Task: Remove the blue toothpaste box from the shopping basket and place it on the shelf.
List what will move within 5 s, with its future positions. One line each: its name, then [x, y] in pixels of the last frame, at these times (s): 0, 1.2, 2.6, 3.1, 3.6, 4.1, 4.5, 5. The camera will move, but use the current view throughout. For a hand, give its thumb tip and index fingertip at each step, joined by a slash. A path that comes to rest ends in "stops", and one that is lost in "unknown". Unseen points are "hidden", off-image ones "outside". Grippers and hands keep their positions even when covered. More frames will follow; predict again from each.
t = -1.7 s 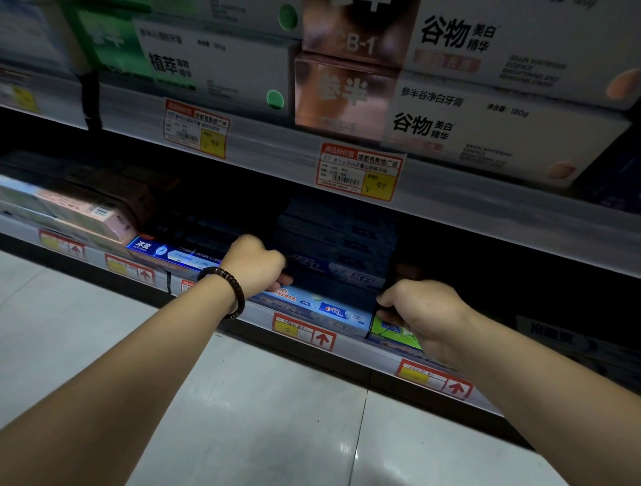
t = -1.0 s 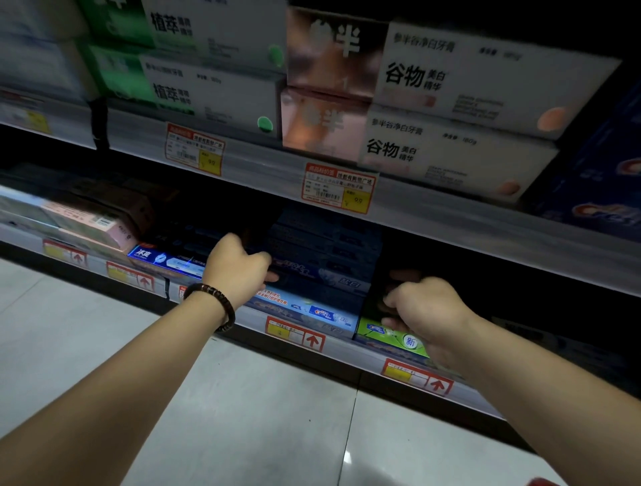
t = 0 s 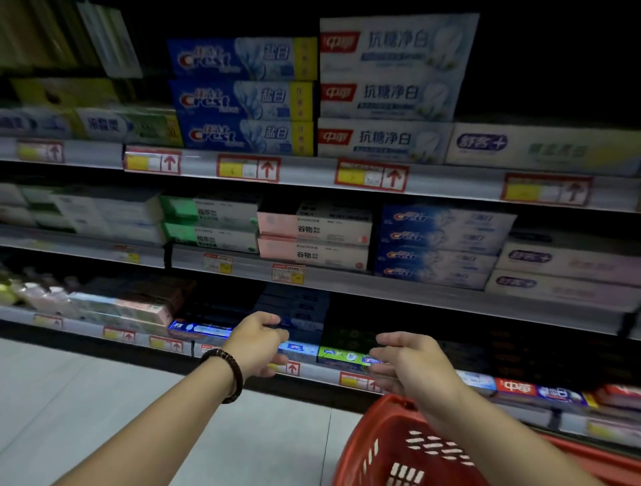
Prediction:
left hand: [284, 330]/[281, 317] outside outside outside outside outside outside outside
right hand: [377, 355]/[374, 343] outside outside outside outside outside outside outside

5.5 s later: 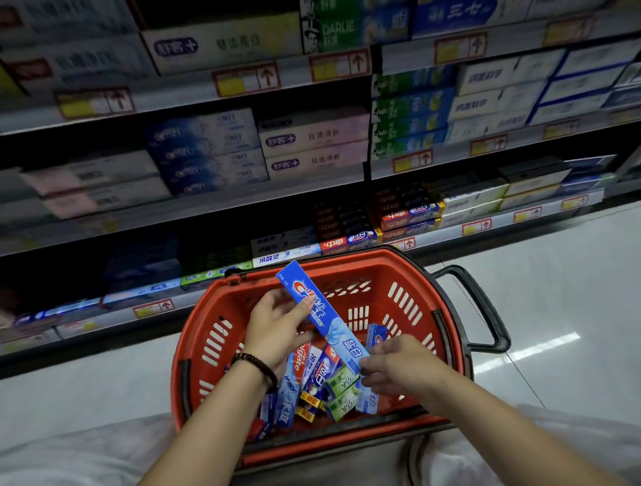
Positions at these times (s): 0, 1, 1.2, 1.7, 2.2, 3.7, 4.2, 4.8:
blue Crest toothpaste box: [324, 318] [315, 296] [306, 293] [270, 275] [205, 255] [83, 271] [94, 274] [106, 272]
left hand: [311, 300]/[299, 291] [259, 279]/[258, 266] [255, 282]/[252, 272] [219, 261]/[219, 264] [163, 249]/[162, 252] [67, 297]/[61, 289] [89, 298]/[73, 290] [101, 283]/[87, 283]
right hand: [359, 362]/[366, 360] [374, 311]/[372, 312] [371, 300]/[370, 300] [347, 272]/[345, 275] [293, 247]/[292, 255] [167, 262]/[163, 263] [161, 270]/[155, 275] [163, 273]/[166, 277]

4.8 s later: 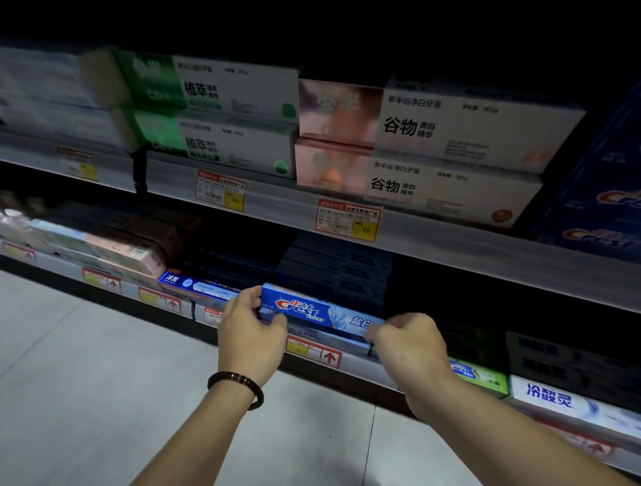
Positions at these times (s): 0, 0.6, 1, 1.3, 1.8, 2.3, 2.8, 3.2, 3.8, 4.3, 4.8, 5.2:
left hand: [276, 291]/[258, 278] [288, 318]/[259, 288] [290, 315]/[264, 286] [292, 313]/[265, 284] [290, 313]/[262, 285] [311, 325]/[297, 310] [329, 318]/[315, 305] [387, 346]/[363, 321] outside unknown
right hand: [372, 332]/[374, 342] [363, 334]/[367, 338] [362, 329]/[369, 332] [360, 331]/[365, 329] [374, 336]/[372, 325] [386, 342]/[390, 338] [421, 360]/[419, 344] [524, 417]/[519, 394] unknown

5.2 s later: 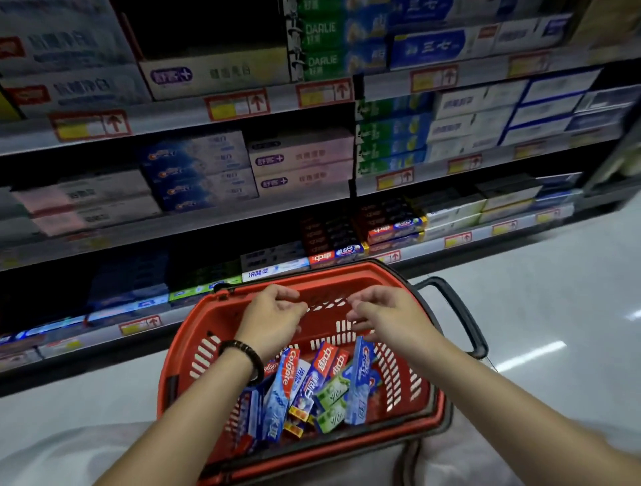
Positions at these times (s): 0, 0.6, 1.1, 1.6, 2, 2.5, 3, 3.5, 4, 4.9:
blue Crest toothpaste box: [360, 380] [360, 380] [360, 380] [362, 378] [361, 380] [350, 376] [339, 361] [330, 332] [297, 294] [246, 266]
left hand: [304, 301]/[299, 294] [348, 327]/[346, 321] [369, 340]/[362, 341] [368, 351]/[354, 351] [365, 353]/[357, 354] [342, 348]/[343, 357] [324, 333]/[325, 339] [297, 307]/[286, 296] [256, 277]/[252, 264] [181, 266]/[188, 255]
right hand: [356, 300]/[349, 302] [387, 303]/[380, 305] [394, 296]/[388, 299] [390, 295]/[386, 300] [388, 297]/[386, 305] [383, 296]/[383, 305] [374, 305]/[380, 319] [363, 317]/[373, 328] [340, 307]/[349, 309] [318, 267]/[320, 264]

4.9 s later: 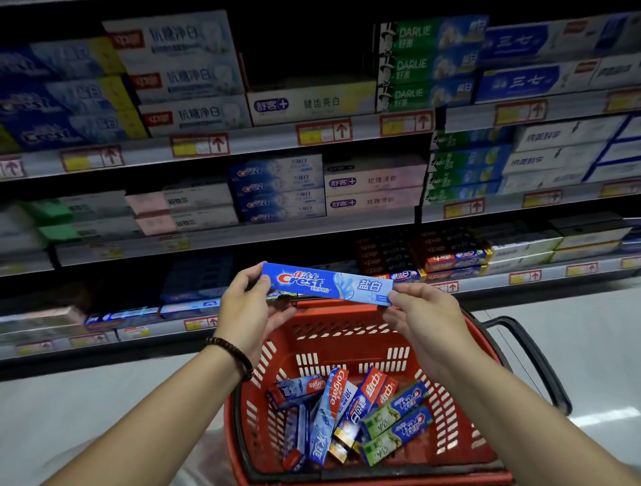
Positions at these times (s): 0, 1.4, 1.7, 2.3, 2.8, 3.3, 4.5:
blue Crest toothpaste box: [327, 285] [259, 269] [228, 263] [174, 278] [173, 291] [179, 299] [190, 299]
left hand: [263, 277]/[270, 267] [204, 279]/[197, 263] [167, 275]/[164, 255] [116, 296]/[116, 277] [125, 314]/[126, 293] [143, 317]/[138, 305] [174, 311]/[158, 299]
right hand: [390, 293]/[392, 290] [330, 274]/[326, 269] [301, 268]/[296, 264] [237, 278]/[233, 271] [219, 290]/[217, 284] [219, 294]/[218, 291] [214, 301]/[217, 294]

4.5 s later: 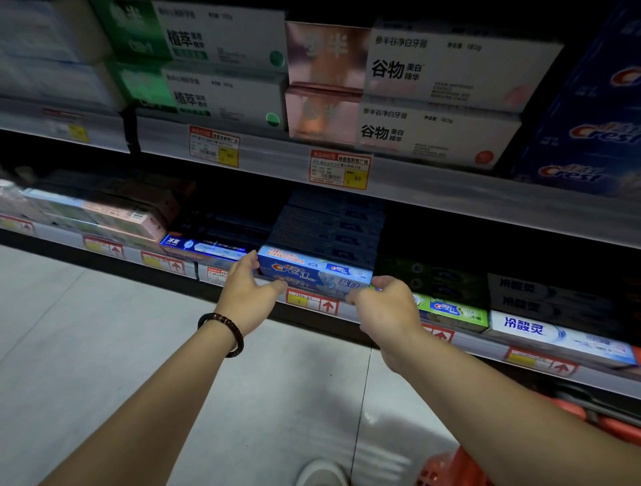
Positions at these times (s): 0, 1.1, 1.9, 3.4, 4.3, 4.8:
left hand: [285, 280]/[264, 250] [283, 275]/[259, 247] [319, 314]/[299, 282] unknown
right hand: [356, 292]/[367, 284] [360, 293]/[368, 281] [417, 326]/[411, 311] unknown

